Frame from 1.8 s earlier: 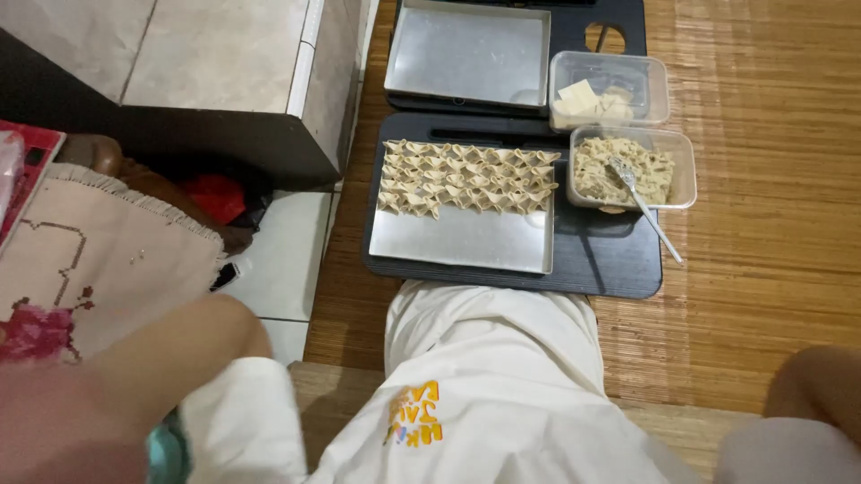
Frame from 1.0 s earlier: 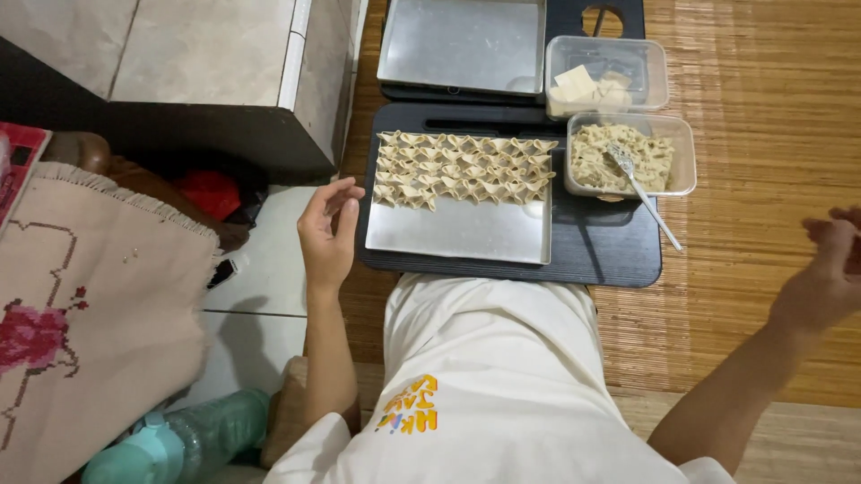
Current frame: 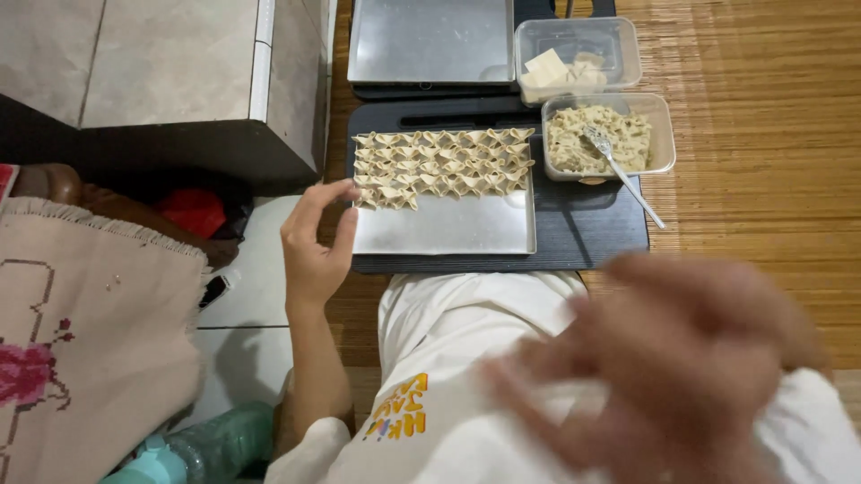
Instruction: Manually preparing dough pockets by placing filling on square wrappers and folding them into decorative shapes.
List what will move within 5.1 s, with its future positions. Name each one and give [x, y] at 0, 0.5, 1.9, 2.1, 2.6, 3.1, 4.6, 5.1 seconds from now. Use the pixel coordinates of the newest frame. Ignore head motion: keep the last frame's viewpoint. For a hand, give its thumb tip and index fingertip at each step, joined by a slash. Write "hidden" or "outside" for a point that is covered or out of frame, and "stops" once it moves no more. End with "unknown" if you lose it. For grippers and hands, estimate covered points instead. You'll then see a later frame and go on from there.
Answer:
square dough wrapper: [546, 67] [546, 67] [553, 70] [555, 66] [564, 68] [580, 49] [449, 257] [472, 230]
left hand: [354, 212]/[351, 184] [336, 217]/[337, 194] [425, 244]/[433, 222] [426, 244]/[434, 222] [426, 244]/[435, 222] [427, 244]/[433, 222] [431, 213]/[456, 185] [465, 221]/[483, 202]
right hand: [526, 339]/[590, 389] [431, 341]/[433, 349] [553, 83]/[559, 52] [559, 84]/[564, 48] [584, 76]/[559, 58] [591, 47]/[591, 21] [460, 265]/[462, 242] [490, 239]/[494, 226]

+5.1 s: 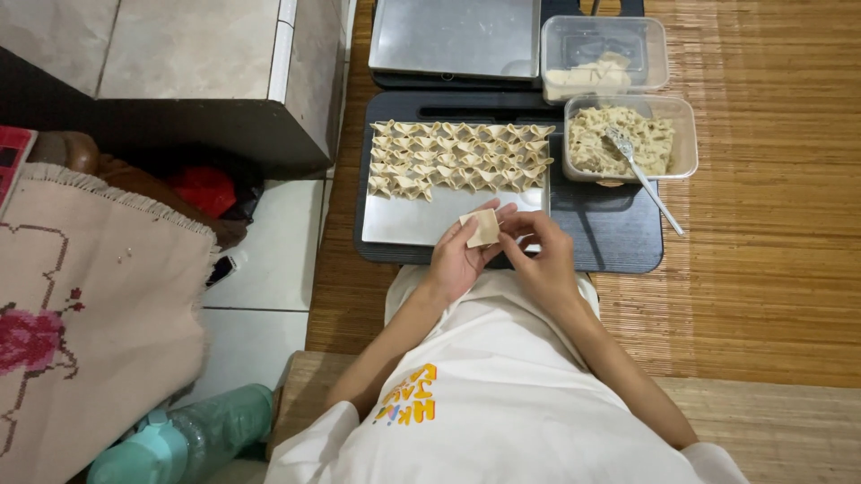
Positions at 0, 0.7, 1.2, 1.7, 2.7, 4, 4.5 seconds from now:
metal fork: [643, 180] [643, 180] [643, 180] [648, 175] [671, 142] [734, 141] [701, 158]
left hand: [474, 218]/[493, 198] [475, 221]/[482, 194] [476, 221]/[483, 195] [478, 221]/[485, 195] [483, 240]/[482, 193] [463, 240]/[462, 196] [465, 239]/[462, 196]
right hand: [499, 237]/[504, 224] [529, 234]/[532, 227] [642, 208]/[649, 204] [656, 192]/[654, 178] [690, 140]/[681, 140] [793, 155]/[773, 150] [736, 158]/[721, 158]

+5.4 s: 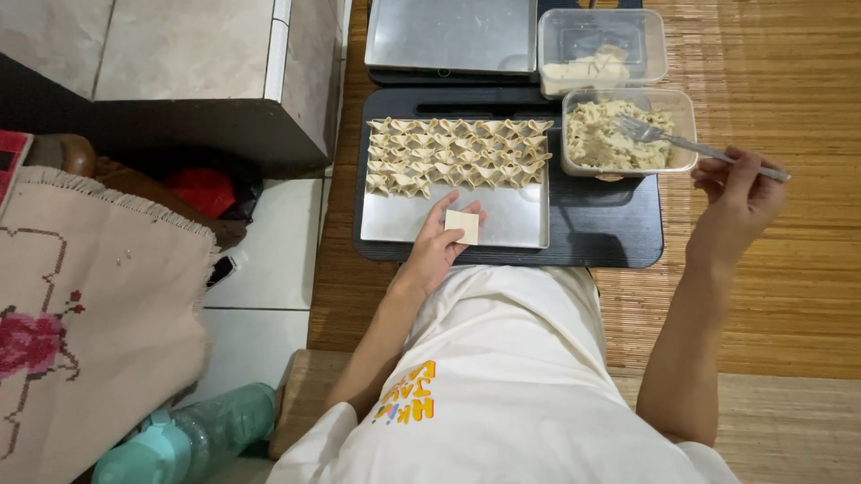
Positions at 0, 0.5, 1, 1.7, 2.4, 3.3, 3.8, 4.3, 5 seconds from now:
square dough wrapper: [461, 227] [462, 231] [465, 230] [467, 225] [490, 173] [517, 125] [514, 123] [516, 122] [504, 116]
metal fork: [701, 148] [705, 148] [681, 164] [680, 157] [710, 135] [630, 152] [640, 152] [642, 152] [650, 153]
left hand: [461, 235]/[458, 194] [459, 234]/[462, 199] [462, 245]/[465, 200] [464, 240]/[468, 196] [483, 197]/[480, 151] [510, 148]/[505, 98] [505, 143]/[505, 76] [503, 145]/[499, 77] [496, 138]/[483, 65]
right hand: [750, 154]/[737, 153] [763, 162]/[744, 156] [722, 164]/[707, 163] [726, 161]/[711, 158] [777, 153]/[760, 149] [698, 169]/[684, 159] [704, 166]/[691, 156] [710, 179]/[696, 163] [707, 168]/[696, 158]

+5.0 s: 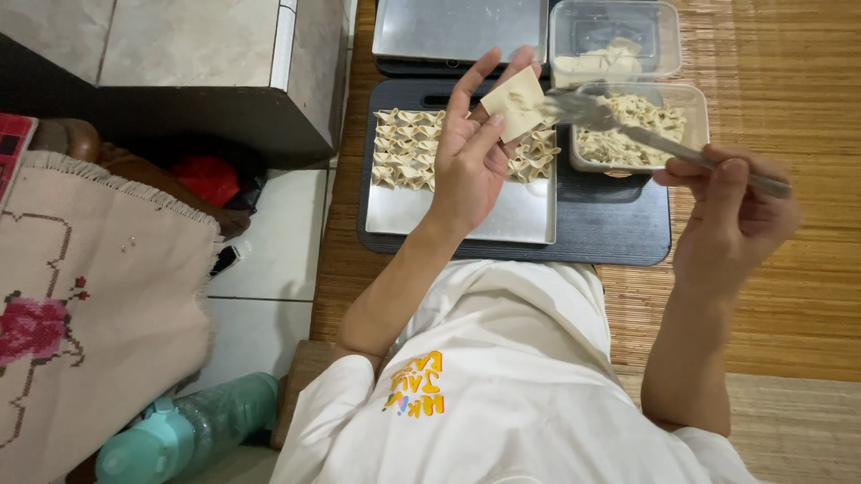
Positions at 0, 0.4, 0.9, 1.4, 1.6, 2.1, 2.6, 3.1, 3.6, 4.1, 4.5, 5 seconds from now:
square dough wrapper: [517, 105] [529, 111] [545, 128] [545, 134] [541, 136] [514, 120] [490, 139] [488, 173] [485, 178] [484, 171] [497, 119] [528, 113]
metal fork: [666, 145] [629, 144] [627, 141] [621, 148] [620, 146] [672, 133] [711, 128] [694, 117] [690, 115] [720, 112] [668, 110] [612, 139]
left hand: [508, 127]/[497, 53] [513, 127]/[509, 57] [521, 141]/[532, 61] [523, 145]/[536, 65] [518, 147]/[531, 65] [495, 130]/[497, 45] [474, 150]/[470, 90] [471, 183]/[472, 129] [468, 187]/[469, 135] [469, 188]/[471, 130] [489, 143]/[486, 83] [515, 143]/[509, 56]
right hand: [725, 161]/[714, 151] [691, 174]/[681, 158] [682, 158]/[680, 157] [678, 158]/[679, 156] [679, 155]/[679, 151] [720, 157]/[725, 151] [760, 131]/[740, 131] [727, 119]/[714, 116] [732, 111]/[712, 113] [783, 119]/[759, 115] [752, 146]/[734, 136] [668, 164]/[661, 157]

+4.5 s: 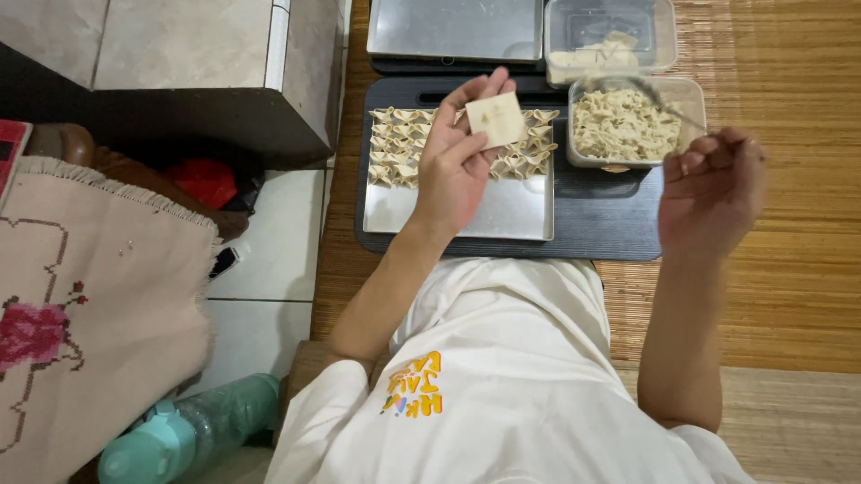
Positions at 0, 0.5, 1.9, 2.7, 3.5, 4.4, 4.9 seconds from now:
square dough wrapper: [495, 120] [526, 113] [518, 100] [530, 100] [489, 111] [495, 181] [496, 180]
metal fork: [666, 110] [609, 139] [620, 139] [613, 123] [703, 130] [713, 135] [706, 131]
left hand: [487, 144]/[483, 84] [513, 144]/[507, 57] [510, 138]/[505, 67] [499, 111]/[500, 63] [468, 123]/[468, 82] [478, 192]/[484, 153] [478, 191]/[484, 152]
right hand: [749, 145]/[732, 136] [666, 164]/[659, 157] [679, 163]/[678, 153] [679, 146]/[673, 136] [755, 144]/[737, 141] [756, 131]/[732, 136] [755, 127]/[730, 132]

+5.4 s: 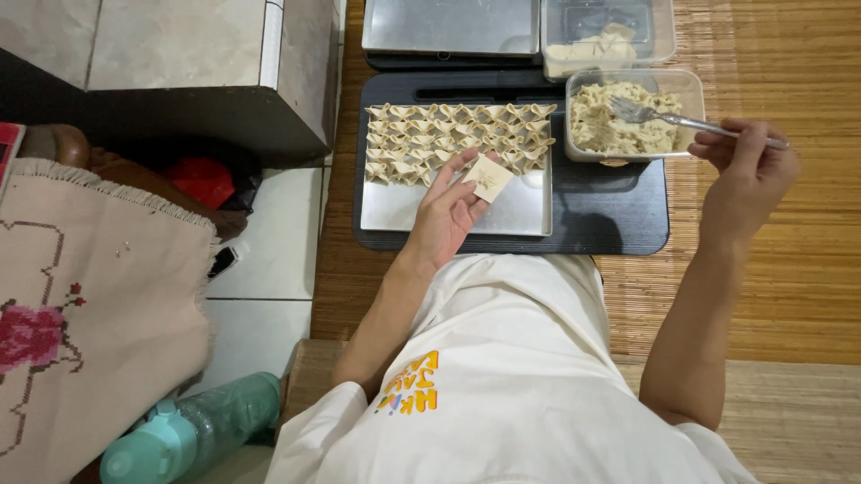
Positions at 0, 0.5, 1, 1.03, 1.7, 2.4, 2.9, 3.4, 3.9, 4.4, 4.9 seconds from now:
square dough wrapper: [487, 177] [497, 131] [477, 149] [477, 151] [467, 163] [469, 162] [478, 134] [494, 100] [522, 104] stops
metal fork: [697, 125] [691, 108] [694, 125] [694, 125] [686, 125] [704, 119] [736, 98] [740, 101] [627, 135] [627, 135] [655, 123]
left hand: [471, 188]/[475, 150] [479, 148]/[483, 105] [464, 165]/[464, 122] [464, 167]/[464, 125] [454, 178]/[454, 140] [455, 176]/[455, 140] [467, 157]/[464, 109] [485, 133]/[473, 63] [510, 132]/[501, 63] [510, 139]/[503, 67] [507, 138]/[496, 63]
right hand: [754, 121]/[729, 125] [770, 130]/[745, 119] [739, 122]/[720, 124] [738, 122]/[718, 124] [734, 118]/[711, 119] [767, 127]/[742, 123] [810, 126]/[784, 117] [810, 142]/[792, 129] [701, 151]/[683, 142] [700, 147]/[683, 139] [730, 131]/[720, 127]

